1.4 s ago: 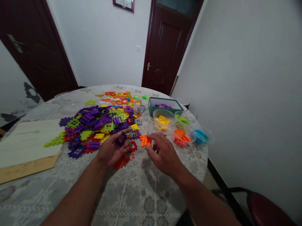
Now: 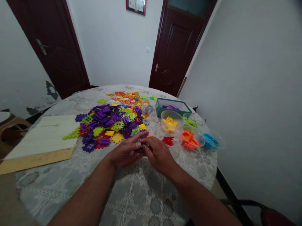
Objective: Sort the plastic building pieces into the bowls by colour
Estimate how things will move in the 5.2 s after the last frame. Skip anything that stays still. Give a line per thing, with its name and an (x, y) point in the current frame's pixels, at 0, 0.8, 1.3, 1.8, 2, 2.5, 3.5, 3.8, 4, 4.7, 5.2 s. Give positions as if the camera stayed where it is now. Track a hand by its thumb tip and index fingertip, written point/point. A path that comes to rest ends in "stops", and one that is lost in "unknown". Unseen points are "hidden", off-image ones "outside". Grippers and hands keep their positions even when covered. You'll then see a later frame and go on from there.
lime green gear tile: hidden hidden hidden hidden hidden hidden (132, 138) (133, 139) (136, 139) (133, 130) (127, 130)
left hand: (142, 144)/(148, 133) (123, 128)/(123, 127) (127, 131)/(127, 130) (125, 131)/(126, 129) (125, 131)/(126, 130) (131, 136)/(129, 129) (132, 153)/(132, 134) (135, 151)/(134, 133) (138, 148)/(136, 131) (139, 131)/(131, 126) (127, 131)/(128, 131)
right hand: (143, 146)/(137, 143) (177, 107)/(175, 103) (137, 136)/(141, 128) (140, 126)/(140, 120) (142, 122)/(145, 119) (140, 124)/(143, 120) (136, 138)/(132, 142) (137, 137)/(132, 141) (141, 134)/(136, 139) (143, 133)/(138, 134) (130, 141)/(129, 132)

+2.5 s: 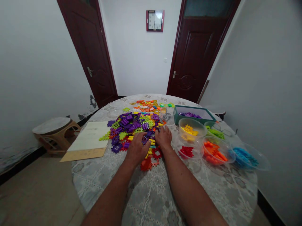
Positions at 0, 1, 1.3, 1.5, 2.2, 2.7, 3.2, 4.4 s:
grey lattice gear tile: hidden hidden hidden hidden hidden (149, 144) hidden (162, 136)
large yellow ridged block: (150, 153) hidden hidden hidden hidden hidden hidden (153, 146)
lime green gear tile: hidden (150, 144) (151, 144) (154, 145) (151, 136) (147, 135) (148, 138) (147, 136)
red-orange solid gear tile: (146, 164) hidden hidden hidden hidden hidden (150, 152) hidden
left hand: (149, 142)/(148, 135) (151, 158)/(150, 140) (153, 156)/(152, 139) (156, 153)/(154, 137) (156, 137)/(150, 132) (146, 136)/(147, 136) (151, 138)/(148, 133) (150, 137)/(149, 132)
right hand: (158, 131)/(161, 127) (154, 144)/(151, 148) (155, 143)/(151, 146) (158, 141)/(154, 145) (160, 140)/(156, 140) (149, 147)/(147, 138) (155, 143)/(154, 134) (168, 133)/(163, 130)

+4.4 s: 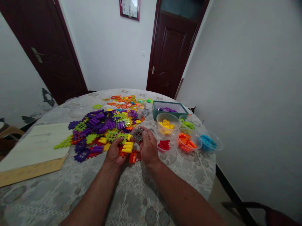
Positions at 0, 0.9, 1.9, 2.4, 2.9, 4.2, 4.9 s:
grey lattice gear tile: (138, 134) (139, 136) (140, 114) hidden hidden hidden hidden
large yellow ridged block: (127, 148) (127, 148) (128, 148) (126, 150) (145, 144) (157, 131) (166, 124)
lime green gear tile: (122, 136) (123, 136) (122, 137) (122, 137) (125, 137) (131, 139) (136, 144)
red-orange solid gear tile: hidden hidden hidden hidden (127, 150) (131, 156) (131, 159)
left hand: (126, 138)/(125, 132) (126, 138)/(123, 135) (126, 138)/(123, 135) (127, 138)/(126, 136) (128, 138)/(127, 134) (134, 141)/(133, 132) (138, 142)/(137, 133)
right hand: (144, 131)/(139, 128) (139, 135)/(138, 132) (147, 117)/(144, 115) (127, 158)/(127, 146) (149, 149)/(143, 138) (157, 132)/(154, 127) (135, 152)/(132, 139)

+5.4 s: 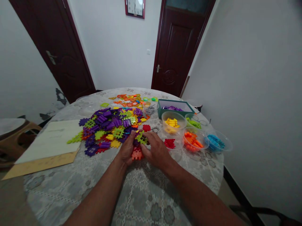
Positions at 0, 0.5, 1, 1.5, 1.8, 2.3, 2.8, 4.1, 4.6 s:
lime green gear tile: (142, 138) (147, 135) (141, 139) (141, 144) (140, 143) (165, 123) hidden hidden hidden
dark purple gear tile: hidden hidden hidden (134, 141) (134, 139) (135, 141) (137, 142) (172, 104) hidden
small yellow ridged block: hidden (135, 133) (132, 132) (132, 133) (132, 132) (134, 132) (136, 133) (139, 136) (142, 140)
left hand: (137, 131)/(143, 131) (142, 137)/(142, 130) (137, 133)/(137, 129) (124, 128)/(137, 129) (126, 128)/(138, 129) (131, 129)/(138, 129) (133, 130)/(140, 131) (137, 133)/(140, 132) (143, 136)/(143, 132)
right hand: (143, 145)/(140, 135) (147, 141)/(146, 129) (145, 144)/(141, 138) (147, 144)/(141, 143) (145, 144)/(140, 141) (167, 127)/(166, 117) (195, 117)/(195, 109) (177, 104)/(176, 98) (141, 144)/(136, 134)

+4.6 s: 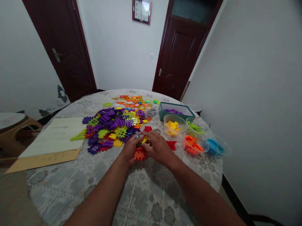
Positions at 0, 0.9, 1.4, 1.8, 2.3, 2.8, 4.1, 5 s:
small yellow ridged block: (145, 140) (175, 124) hidden hidden hidden hidden hidden hidden
light blue gear tile: (139, 136) (142, 140) (144, 140) (159, 130) (217, 135) (213, 143) hidden hidden
red-orange solid gear tile: (140, 154) (140, 155) (140, 157) (139, 159) (138, 155) (138, 154) (151, 139) (172, 144)
red gear frame: hidden (142, 148) (143, 147) (144, 147) (142, 144) (141, 144) hidden (149, 138)
left hand: (146, 137)/(146, 133) (139, 132)/(147, 132) (142, 133)/(149, 132) (141, 131)/(150, 133) (137, 129)/(147, 132) (135, 128)/(146, 132) (147, 137)/(147, 135) (149, 137)/(147, 135)
right hand: (144, 145)/(140, 134) (181, 127)/(178, 121) (148, 149)/(144, 140) (163, 133)/(160, 126) (223, 135)/(221, 130) (222, 139)/(217, 133) (156, 141)/(153, 140) (179, 138)/(176, 133)

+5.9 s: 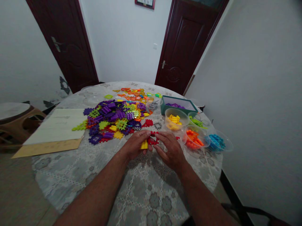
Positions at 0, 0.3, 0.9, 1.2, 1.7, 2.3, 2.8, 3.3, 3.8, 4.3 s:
red gear frame: (153, 139) (171, 129) hidden hidden hidden hidden hidden hidden hidden hidden
yellow ridged block: (144, 145) (143, 139) (150, 145) (153, 144) (174, 120) hidden hidden hidden hidden hidden
orange gear frame: hidden hidden hidden hidden (143, 149) (143, 144) (148, 139) (159, 134) (189, 124) (192, 134)
small orange ridged block: hidden hidden hidden hidden hidden (140, 144) (143, 139) (147, 135) (148, 136) (149, 136)
left hand: (152, 133)/(154, 136) (143, 134)/(151, 128) (151, 145)/(155, 127) (152, 142)/(155, 127) (145, 143)/(148, 131) (141, 148)/(142, 142) (148, 143)/(148, 137) (152, 141)/(150, 132) (152, 141)/(152, 133) (152, 141)/(151, 127)
right hand: (156, 146)/(153, 135) (171, 135)/(172, 127) (152, 151)/(147, 140) (155, 148)/(154, 139) (182, 117)/(181, 111) (150, 148)/(144, 145) (153, 144)/(150, 136) (164, 139)/(161, 133) (192, 128)/(193, 121) (201, 131)/(198, 126)

